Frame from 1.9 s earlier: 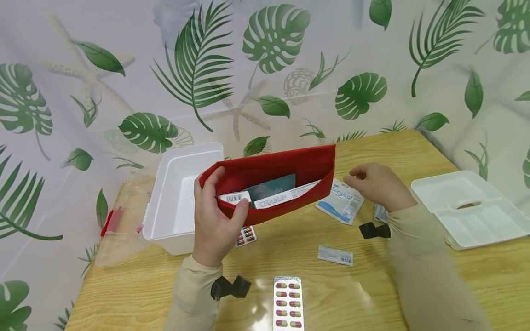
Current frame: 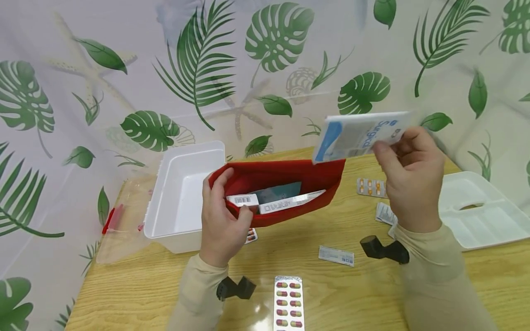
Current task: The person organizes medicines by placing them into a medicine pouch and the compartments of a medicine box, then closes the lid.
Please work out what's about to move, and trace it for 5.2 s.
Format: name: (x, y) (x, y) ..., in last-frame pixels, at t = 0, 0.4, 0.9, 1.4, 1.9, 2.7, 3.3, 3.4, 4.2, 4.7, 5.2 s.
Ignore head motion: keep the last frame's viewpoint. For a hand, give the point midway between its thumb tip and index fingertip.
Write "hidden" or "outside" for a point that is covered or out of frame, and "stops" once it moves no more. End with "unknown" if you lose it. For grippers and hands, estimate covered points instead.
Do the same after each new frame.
red zippered medicine pouch: (275, 190) (275, 195) (276, 196) (277, 196) (282, 195) (284, 196) (284, 196) (279, 195) (275, 196) (276, 200) (283, 205)
white and blue surgical packet: (363, 135) (301, 173) (292, 184) (293, 183) (290, 196) (291, 196) (294, 196) (295, 196) (285, 193) (284, 197) (292, 194)
left hand: (252, 186) (253, 187) (257, 189) (258, 190) (259, 191) (260, 192) (261, 192) (257, 190) (247, 188) (247, 188) (244, 181)
right hand: (377, 141) (334, 170) (321, 178) (328, 175) (307, 188) (306, 194) (307, 190) (314, 182) (324, 163) (326, 174) (341, 158)

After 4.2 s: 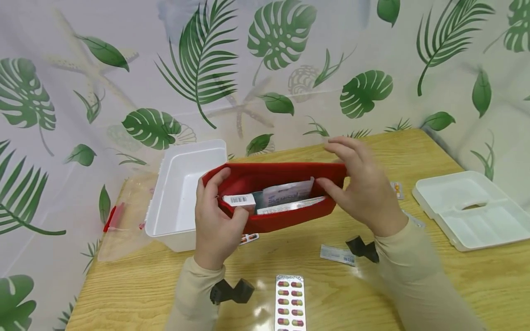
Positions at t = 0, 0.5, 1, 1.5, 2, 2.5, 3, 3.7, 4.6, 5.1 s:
red zippered medicine pouch: (277, 195) (277, 199) (285, 204) (255, 191) (213, 176) (215, 179) (219, 184) (223, 170) (244, 184) (257, 187)
white and blue surgical packet: (288, 192) (287, 195) (296, 193) (265, 179) (218, 156) (222, 162) (226, 166) (231, 155) (256, 170) (269, 181)
blister pack of orange-green capsules: (249, 237) (249, 237) (249, 237) (249, 237) (249, 237) (248, 235) (305, 225) (321, 190) (331, 187) (355, 123)
left hand: (249, 187) (249, 186) (246, 180) (212, 175) (174, 175) (175, 182) (176, 185) (180, 168) (206, 172) (219, 174)
right hand: (326, 162) (328, 173) (344, 157) (343, 152) (287, 212) (267, 241) (312, 225) (328, 195) (334, 188) (358, 149)

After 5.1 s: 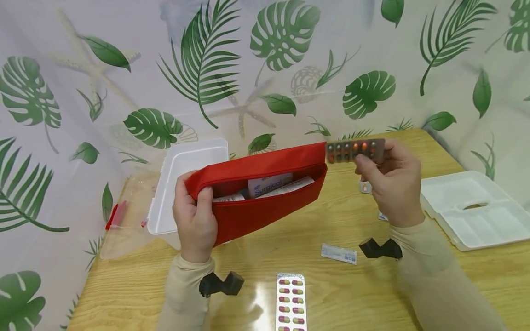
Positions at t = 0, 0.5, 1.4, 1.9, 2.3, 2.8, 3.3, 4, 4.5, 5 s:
red zippered medicine pouch: (258, 191) (264, 199) (280, 202) (274, 202) (260, 196) (214, 176) (214, 178) (212, 178) (217, 180) (221, 181)
white and blue surgical packet: (270, 185) (274, 196) (284, 199) (280, 200) (270, 191) (221, 160) (223, 161) (221, 162) (227, 164) (231, 166)
blister pack of orange-green capsules: (354, 151) (317, 193) (315, 204) (320, 201) (309, 194) (253, 145) (253, 147) (252, 149) (259, 152) (262, 154)
blister pack of orange-green capsules: (264, 195) (264, 195) (264, 195) (264, 195) (264, 195) (264, 195) (264, 195) (276, 194) (315, 200) (326, 207)
left hand: (221, 177) (227, 184) (244, 189) (239, 189) (217, 181) (178, 179) (177, 178) (175, 179) (180, 179) (183, 178)
right hand: (359, 155) (323, 192) (325, 197) (335, 192) (334, 180) (320, 191) (292, 199) (288, 195) (324, 203) (332, 203)

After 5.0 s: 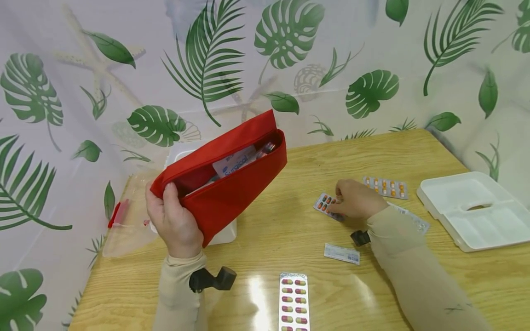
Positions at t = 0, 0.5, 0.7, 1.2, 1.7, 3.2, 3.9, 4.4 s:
red zippered medicine pouch: (224, 177) (230, 179) (233, 181) (255, 190) (267, 198) (240, 185) (232, 182) (235, 183)
white and blue surgical packet: (234, 163) (242, 166) (246, 167) (269, 184) (276, 195) (254, 174) stops
blister pack of orange-green capsules: (267, 149) (275, 153) (277, 156) (301, 179) hidden hidden hidden hidden
blister pack of orange-green capsules: (329, 206) (332, 205) (334, 194) (360, 147) (315, 188) (288, 168) (282, 161) (284, 164)
large blister pack of red-yellow capsules: (294, 303) (294, 303) (294, 303) (294, 303) (294, 303) (294, 303) (294, 302) (288, 294)
left hand: (187, 174) (195, 176) (198, 175) (221, 178) (232, 183) (203, 176) stops
right hand: (335, 202) (338, 204) (338, 190) (368, 139) (330, 181) (314, 199) (290, 274) (292, 269)

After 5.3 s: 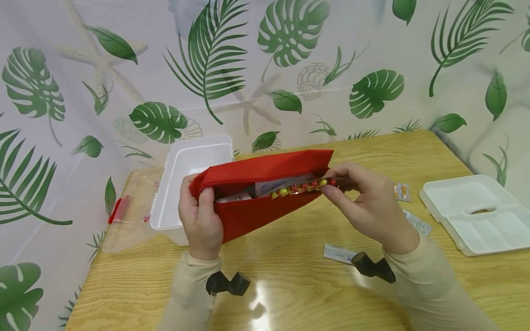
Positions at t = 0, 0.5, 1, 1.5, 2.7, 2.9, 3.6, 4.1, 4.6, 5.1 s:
red zippered medicine pouch: (262, 192) (276, 199) (286, 204) (291, 208) (278, 200) (269, 195) (300, 188) (305, 187) (297, 185) (306, 191)
white and blue surgical packet: (277, 186) hidden hidden hidden (282, 196) (279, 190) (313, 181) (318, 172) (311, 170) hidden
large blister pack of red-yellow capsules: (308, 187) (288, 202) (286, 206) (284, 212) (279, 205) (270, 199) (282, 195) (298, 178) hidden hidden
left hand: (224, 179) (238, 183) (249, 186) (255, 187) (238, 183) (228, 180) (260, 183) (261, 186) (249, 186) (272, 191)
right hand: (327, 185) (309, 199) (307, 196) (308, 204) (307, 194) unknown

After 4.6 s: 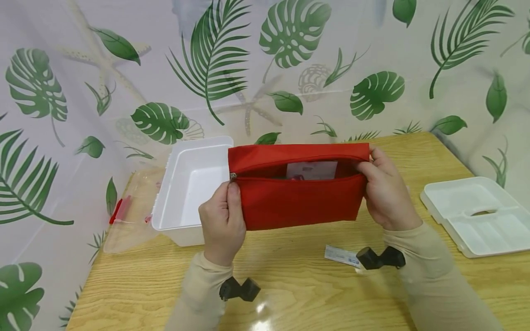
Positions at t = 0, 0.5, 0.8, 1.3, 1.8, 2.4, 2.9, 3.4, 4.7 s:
red zippered medicine pouch: (298, 186) (308, 192) (323, 193) (331, 195) (321, 196) (316, 201) (300, 202) (282, 193) (283, 184)
left hand: (250, 186) (273, 191) (296, 202) (299, 204) (296, 210) (283, 208) (255, 194) (223, 183) (222, 180)
right hand: (355, 153) (323, 191) (303, 208) (312, 205) (303, 214) (305, 215) (318, 204) (356, 178) (357, 161)

